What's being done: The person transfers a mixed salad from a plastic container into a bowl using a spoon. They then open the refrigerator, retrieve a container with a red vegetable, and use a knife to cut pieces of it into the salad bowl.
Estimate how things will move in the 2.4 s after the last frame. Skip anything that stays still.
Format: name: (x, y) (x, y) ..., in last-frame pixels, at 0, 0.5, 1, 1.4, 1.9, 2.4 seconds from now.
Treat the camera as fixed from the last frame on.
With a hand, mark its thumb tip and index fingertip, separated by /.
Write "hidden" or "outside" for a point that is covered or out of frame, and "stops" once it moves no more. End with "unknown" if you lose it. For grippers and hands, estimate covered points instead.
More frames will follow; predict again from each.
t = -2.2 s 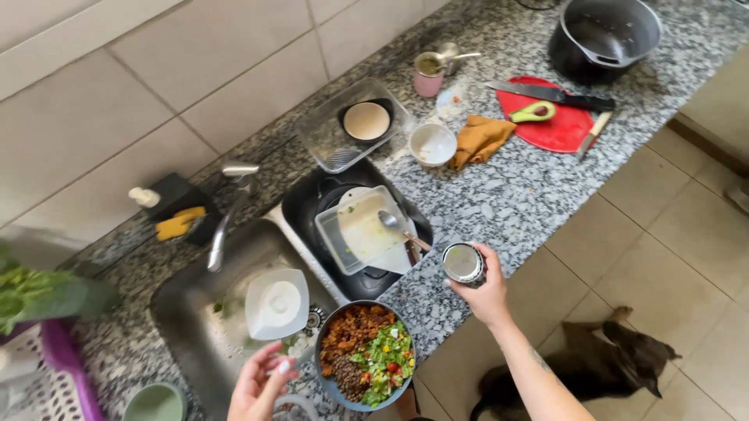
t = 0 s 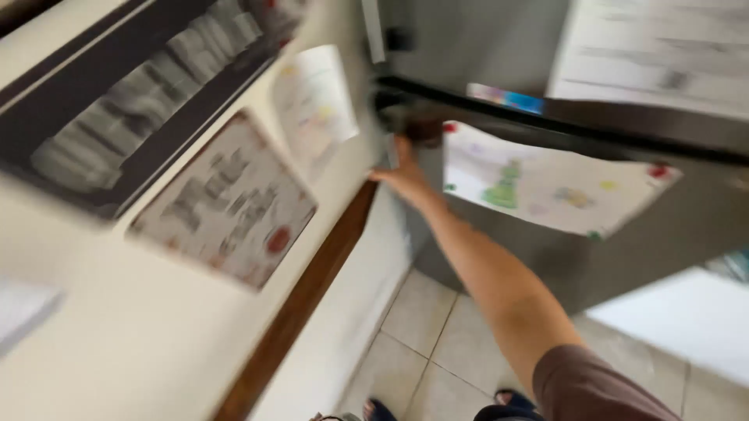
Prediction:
opened tin can: hidden hidden (324, 370) (313, 383) (332, 397) (349, 411)
gray refrigerator door: (550, 210) (501, 271) outside outside outside outside
right hand: (367, 172)/(398, 138) (358, 349)/(368, 311) outside outside outside unknown

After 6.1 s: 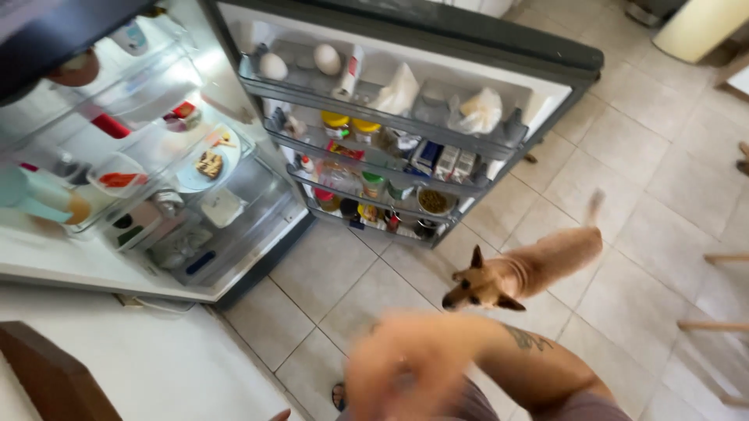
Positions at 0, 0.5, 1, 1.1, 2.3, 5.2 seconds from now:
opened tin can: (400, 384) (394, 188) (394, 188) (394, 188) (394, 188) hidden
small knotted plastic bag: (401, 144) (400, 143) (358, 197) (336, 238) (261, 420) hidden
right hand: outside/(364, 420) (419, 134)/(418, 136) (378, 200)/(374, 196) (356, 234)/(352, 228) (297, 379)/(301, 375) unknown

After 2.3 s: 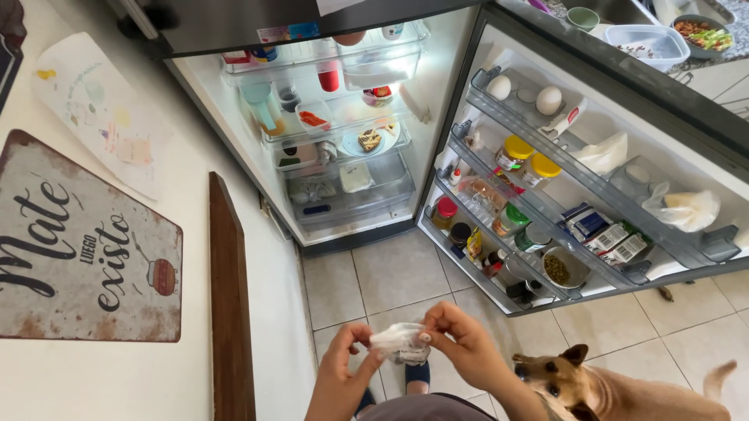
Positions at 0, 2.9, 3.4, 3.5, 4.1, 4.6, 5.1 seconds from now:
gray refrigerator door: (585, 175) (585, 175) (587, 172) (593, 158) (628, 179) (578, 180) (578, 180)
small knotted plastic bag: (400, 343) hidden outside outside outside outside (717, 219)
small clear plastic container: (312, 116) hidden hidden hidden outside (641, 374) (590, 171)
red bell pepper piece: (311, 118) hidden hidden hidden outside (641, 376) (592, 171)
left hand: (378, 350)/(374, 340) (387, 109)/(384, 106) unknown

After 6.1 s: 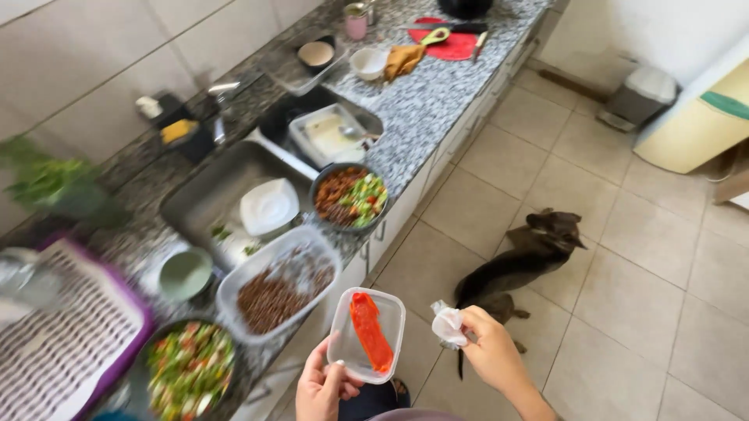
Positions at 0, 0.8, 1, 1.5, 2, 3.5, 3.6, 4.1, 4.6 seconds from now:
small knotted plastic bag: (448, 325) (474, 114) (441, 81) (423, 78) stops
small clear plastic container: (366, 334) (412, 129) (405, 125) (409, 106) stops
red bell pepper piece: (370, 332) (419, 109) (415, 103) (419, 78) (430, 70) (416, 77) (416, 82) stops
small knife with pale handle: (479, 46) (479, 46) (479, 46) (474, 48) (425, 35) (433, 85) (428, 93) stops
left hand: (341, 367)/(337, 334) (411, 109)/(401, 109) (409, 103)/(401, 103) (414, 75)/(402, 86) (413, 22)/(409, 28) (417, 101)/(411, 91) stops
right hand: (456, 335)/(446, 330) (483, 93)/(479, 91) (457, 56)/(450, 53) (487, 25)/(484, 26) (445, 29)/(434, 21) (454, 62)/(441, 66) (449, 74)/(432, 74) (444, 77)/(433, 78) (442, 73)/(439, 73)

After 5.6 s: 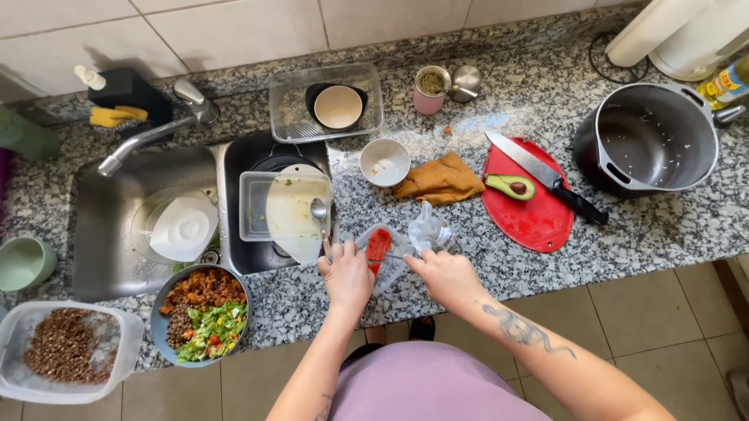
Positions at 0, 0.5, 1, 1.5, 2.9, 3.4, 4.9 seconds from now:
red bell pepper piece: (377, 251) (367, 290) outside outside outside outside outside
small knife with pale handle: (400, 257) (380, 251) (186, 391) outside outside outside outside
left hand: (365, 272)/(360, 267) (361, 284)/(358, 276) outside outside outside outside outside
right hand: (427, 269)/(410, 259) (392, 273)/(394, 276) (204, 400)/(230, 389) outside outside outside outside

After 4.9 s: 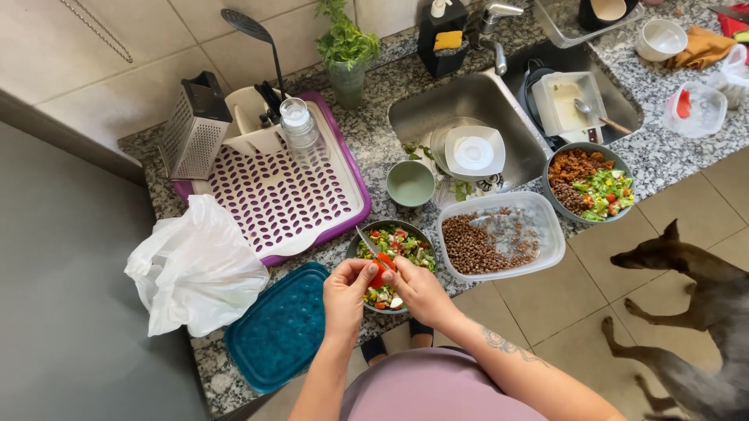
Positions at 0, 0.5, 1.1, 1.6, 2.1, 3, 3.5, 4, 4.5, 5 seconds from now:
right hand: (382, 273)/(392, 280) (384, 262)/(386, 288) (380, 270)/(390, 283) (379, 266)/(384, 286) (378, 264)/(380, 278) (392, 257)/(389, 285) (383, 267)/(380, 281) (379, 272)/(388, 283) (379, 268)/(383, 295) (396, 253)/(394, 286)

